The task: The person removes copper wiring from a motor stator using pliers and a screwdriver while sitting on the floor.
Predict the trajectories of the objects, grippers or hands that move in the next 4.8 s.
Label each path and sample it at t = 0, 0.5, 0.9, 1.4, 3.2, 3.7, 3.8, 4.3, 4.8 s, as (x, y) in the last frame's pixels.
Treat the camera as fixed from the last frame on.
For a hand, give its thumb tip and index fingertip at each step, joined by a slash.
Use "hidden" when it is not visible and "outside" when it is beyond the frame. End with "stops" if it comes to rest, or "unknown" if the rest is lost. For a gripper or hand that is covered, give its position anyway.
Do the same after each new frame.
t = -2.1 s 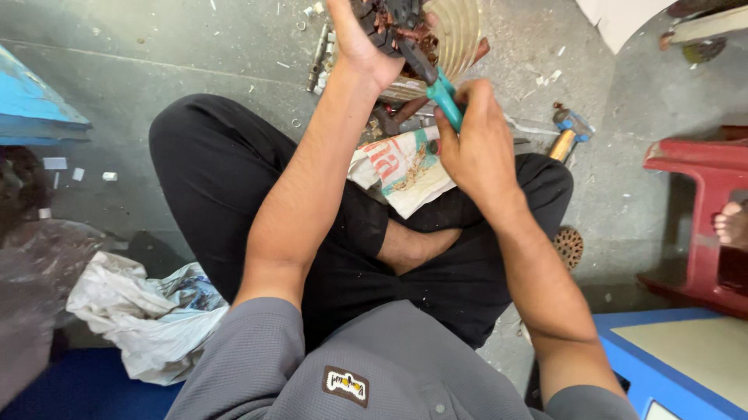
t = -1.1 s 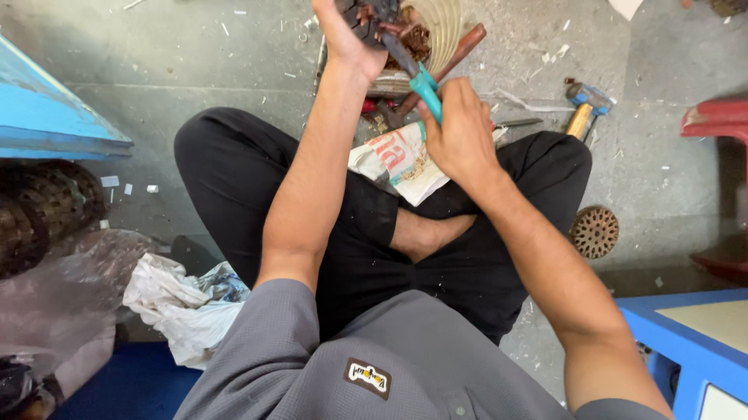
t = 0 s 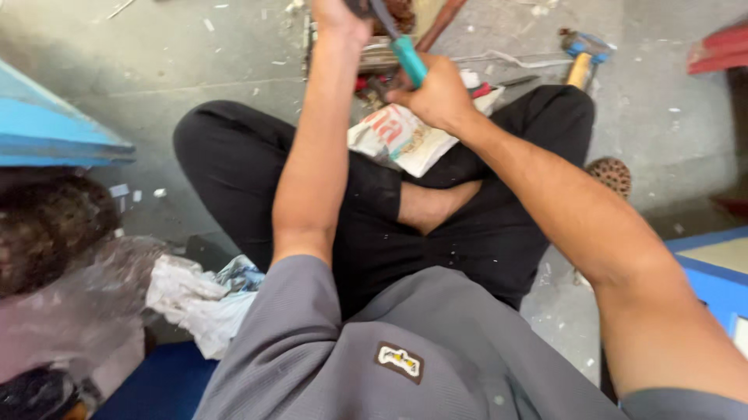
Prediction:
black slotted motor stator: outside outside outside outside outside outside outside (330, 5) outside
teal-handled pliers: (402, 49) (415, 46) (418, 60) (415, 52) (402, 46) (435, 25) (440, 23) (420, 44) (421, 47)
right hand: (389, 96)/(405, 84) (427, 53)/(414, 78) (417, 92)/(414, 81) (418, 89)/(421, 62) (385, 97)/(407, 97) (438, 46)/(428, 47) (445, 44)/(433, 52) (424, 78)/(427, 49) (436, 90)/(429, 48)

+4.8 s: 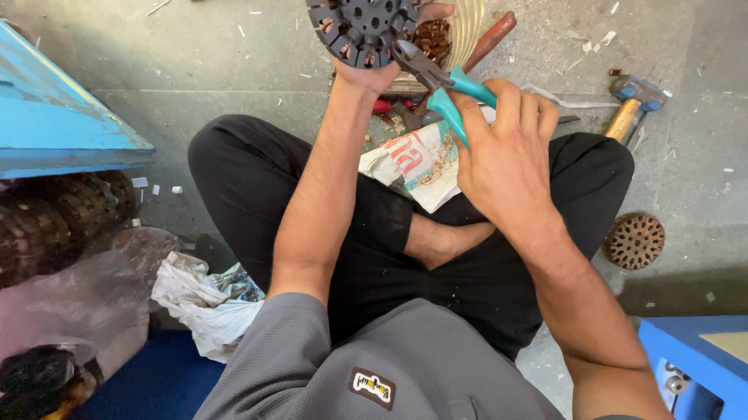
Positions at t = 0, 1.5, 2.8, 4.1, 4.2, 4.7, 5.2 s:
black slotted motor stator: (362, 23) (370, 14) (380, 5) (368, 5) (372, 5) (361, 4) (366, 14)
teal-handled pliers: (448, 89) (430, 91) (452, 71) (438, 81) (436, 81) (447, 73) (451, 94)
left hand: (345, 13)/outside outside outside outside outside outside outside
right hand: (459, 136)/(456, 91) (434, 133)/(439, 93) (443, 92)/(472, 82) (430, 103)/(460, 88) (421, 109)/(448, 95) (431, 111)/(437, 98) (437, 127)/(429, 115)

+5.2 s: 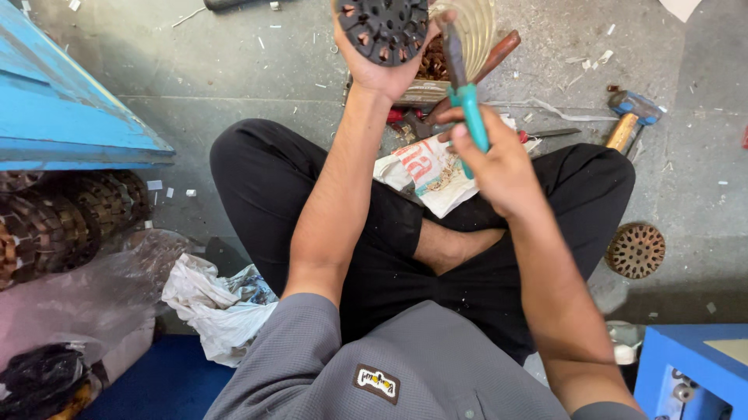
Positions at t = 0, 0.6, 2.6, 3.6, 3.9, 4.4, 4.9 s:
black slotted motor stator: (383, 23) (414, 42) (442, 51) (379, 51) (371, 53) (351, 61) (325, 73)
teal-handled pliers: (464, 96) (454, 112) (460, 84) (479, 71) (486, 72) (559, 61) (559, 79)
left hand: outside (388, 7)/(408, 3) (426, 10)/(412, 14) (322, 12)/(367, 21) (316, 22)/(379, 13) (329, 41)/(364, 22) (328, 56)/(355, 38)
right hand: (451, 126)/(443, 116) (447, 148)/(436, 122) (417, 124)/(446, 129) (488, 95)/(513, 78) (497, 95)/(515, 98) (562, 88)/(551, 98) (549, 82)/(549, 91)

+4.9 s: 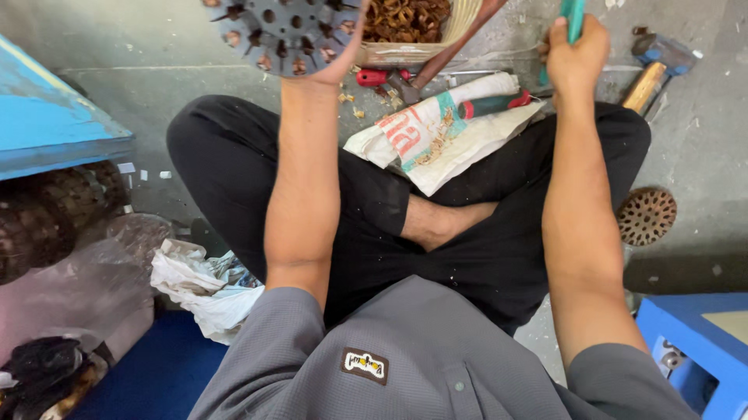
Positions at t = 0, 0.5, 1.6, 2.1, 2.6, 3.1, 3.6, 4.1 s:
black slotted motor stator: (284, 23) (260, 25) (396, 22) (384, 20) (381, 17) (386, 19) stops
teal-handled pliers: (572, 14) (514, 26) (514, 26) (514, 26) (514, 26) hidden hidden hidden
small hammer with reddish-brown handle: (450, 52) (450, 52) (485, 76) (509, 66) (518, 68) (565, 41) (564, 43) hidden
left hand: (286, 1)/outside outside outside outside outside outside outside outside
right hand: (558, 20)/(558, 31) (516, 36)/(548, 5) (421, 72)/(431, 69) (429, 98)/(428, 74) (436, 102)/(428, 83) (490, 49)/(494, 33) (492, 43)/(499, 28) unknown

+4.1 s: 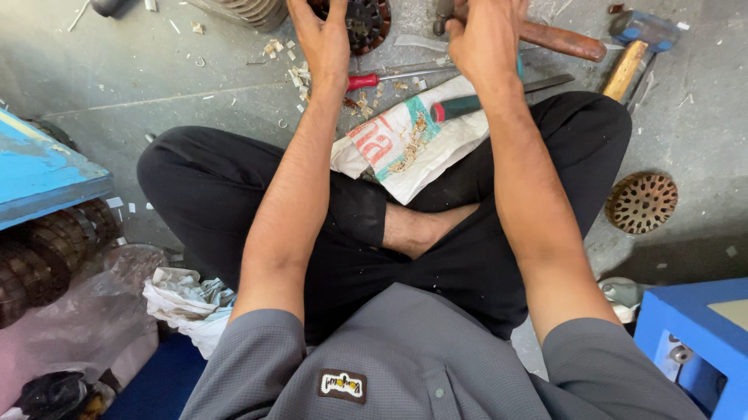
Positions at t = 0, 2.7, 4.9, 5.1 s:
black slotted motor stator: (355, 16) hidden (375, 18) (383, 17)
red-handled screwdriver: (383, 78) hidden (501, 29) hidden

